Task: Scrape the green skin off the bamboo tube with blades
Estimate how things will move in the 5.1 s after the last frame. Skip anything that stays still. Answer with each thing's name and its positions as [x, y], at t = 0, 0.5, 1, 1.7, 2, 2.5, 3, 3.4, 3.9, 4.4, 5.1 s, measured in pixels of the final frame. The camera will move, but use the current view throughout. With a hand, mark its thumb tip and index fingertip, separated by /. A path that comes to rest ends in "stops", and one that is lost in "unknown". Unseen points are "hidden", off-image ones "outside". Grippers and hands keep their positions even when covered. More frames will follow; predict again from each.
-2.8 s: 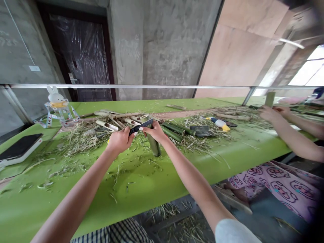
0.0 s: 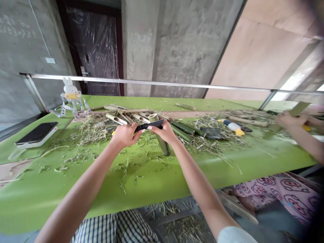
yellow utility knife with black blade: [140, 128] [142, 128] [142, 127] [141, 128] [142, 127] [140, 119] [142, 129] [142, 127] [132, 118] [139, 130] [141, 132]
green bamboo tube: [162, 140] [162, 140] [163, 142] [162, 140] [162, 139] [162, 137] [163, 138] [163, 140] [164, 135] [163, 129] [159, 127]
left hand: [141, 131]/[136, 130] [143, 132]/[137, 131] [144, 130]/[137, 129] [142, 131]/[136, 129] [143, 131]/[136, 128] [141, 123]/[135, 124] [144, 131]/[138, 131] [143, 130]/[137, 129] [135, 120]/[130, 125] [143, 135]/[138, 135] [141, 133]/[139, 133]
right hand: [148, 129]/[150, 125] [149, 127]/[152, 126] [149, 126]/[153, 127] [149, 127]/[154, 124] [149, 128]/[153, 127] [151, 123]/[153, 123] [151, 128]/[155, 116] [151, 124]/[153, 124] [153, 121]/[155, 120] [168, 114]/[167, 114] [156, 115]/[156, 108]

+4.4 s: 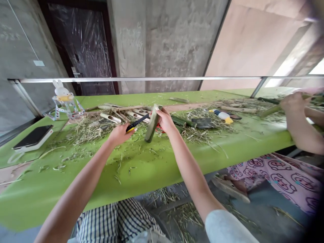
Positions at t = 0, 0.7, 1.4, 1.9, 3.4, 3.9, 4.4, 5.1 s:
yellow utility knife with black blade: [131, 126] [133, 128] [136, 126] [139, 134] [137, 129] [137, 129] [138, 133] [140, 136]
left hand: [135, 130]/[130, 131] [133, 129]/[132, 129] [137, 129]/[132, 131] [140, 133]/[133, 135] [139, 131]/[133, 133] [139, 131]/[133, 133] [140, 134]/[134, 137] [142, 137]/[134, 139]
right hand: [156, 109]/[156, 109] [145, 110]/[145, 104] [147, 108]/[147, 104] [149, 108]/[150, 104] [148, 109]/[150, 105] [149, 109]/[150, 105] [149, 109]/[150, 104] [147, 112]/[146, 106]

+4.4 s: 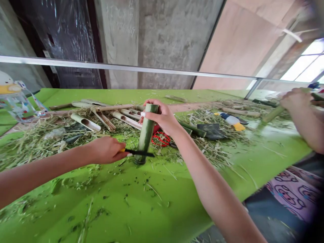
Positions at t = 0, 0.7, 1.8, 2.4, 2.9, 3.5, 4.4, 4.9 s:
yellow utility knife with black blade: [125, 151] [128, 157] [123, 161] [123, 152] [126, 154] [127, 152] [130, 159] [136, 165]
left hand: [127, 155]/[118, 157] [130, 161]/[118, 162] [125, 163]/[113, 164] [126, 155]/[114, 157] [128, 157]/[118, 158] [132, 160]/[124, 154] [130, 158]/[133, 157] [127, 160]/[129, 161]
right hand: [143, 115]/[144, 106] [140, 122]/[139, 110] [140, 124]/[138, 111] [150, 114]/[152, 106] stops

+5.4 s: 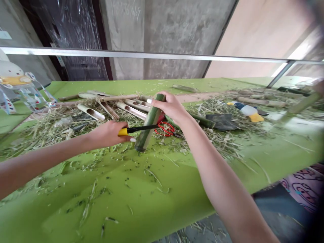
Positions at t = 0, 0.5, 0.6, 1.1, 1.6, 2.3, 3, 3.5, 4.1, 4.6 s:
yellow utility knife with black blade: [127, 131] [125, 133] [125, 133] [124, 137] [124, 139] [126, 139] [126, 137] [127, 138] [128, 136] [130, 141]
left hand: [129, 136]/[123, 134] [128, 135]/[120, 138] [129, 135]/[121, 138] [128, 140]/[117, 144] [128, 142]/[117, 146] [131, 142]/[120, 141] [129, 142]/[118, 141] [132, 142]/[121, 143] [132, 139]/[121, 143] [132, 146]/[121, 143]
right hand: [149, 102]/[154, 98] [149, 101]/[151, 97] [149, 101]/[151, 96] [146, 103]/[148, 96] [144, 103]/[148, 96] [141, 105]/[144, 95] [141, 106]/[145, 97] [144, 104]/[147, 95] [146, 104]/[148, 95] [143, 104]/[147, 95]

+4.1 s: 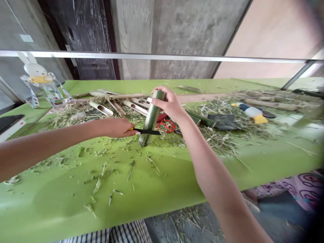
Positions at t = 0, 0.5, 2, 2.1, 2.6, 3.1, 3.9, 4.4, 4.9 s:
yellow utility knife with black blade: [133, 129] [135, 134] [135, 128] [135, 127] [131, 139] [133, 137] [131, 130] [129, 137] [133, 134]
left hand: [137, 132]/[127, 135] [136, 138]/[127, 135] [138, 132]/[128, 132] [140, 130]/[129, 129] [135, 143]/[124, 144] [137, 139]/[126, 139] [134, 134]/[125, 134] [133, 141]/[123, 142] [135, 136]/[128, 135]
right hand: [150, 101]/[152, 94] [147, 101]/[151, 94] [146, 102]/[151, 94] [146, 101]/[152, 95] [142, 104]/[148, 95] [142, 102]/[148, 95] [139, 103]/[146, 94] [141, 102]/[147, 95] [146, 101]/[151, 94]

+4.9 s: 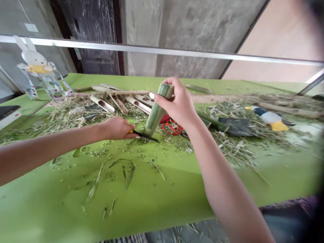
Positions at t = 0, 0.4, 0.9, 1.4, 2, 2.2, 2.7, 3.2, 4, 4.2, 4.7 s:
yellow utility knife with black blade: [134, 132] [133, 129] [134, 132] [135, 126] [123, 124] [121, 127] [114, 134] [110, 137] [111, 137] [111, 138] [111, 134]
green bamboo tube: [157, 111] [158, 109] [160, 108] [155, 107] [160, 112] [150, 119] [138, 114] [125, 117] [123, 111] [121, 109] [124, 109]
left hand: [137, 135]/[128, 132] [138, 134]/[127, 130] [137, 137]/[128, 133] [140, 130]/[131, 129] [125, 127]/[119, 126] [124, 133]/[119, 128] [114, 137]/[110, 134] [111, 140]/[108, 137] stops
right hand: [152, 95]/[159, 87] [157, 93]/[163, 86] [157, 92]/[162, 84] [153, 94]/[157, 84] [171, 85]/[171, 88] [163, 89]/[159, 95] [151, 93]/[132, 102] [126, 141]/[123, 114] [117, 137]/[122, 113] [115, 137]/[122, 111] [117, 132]/[122, 114]

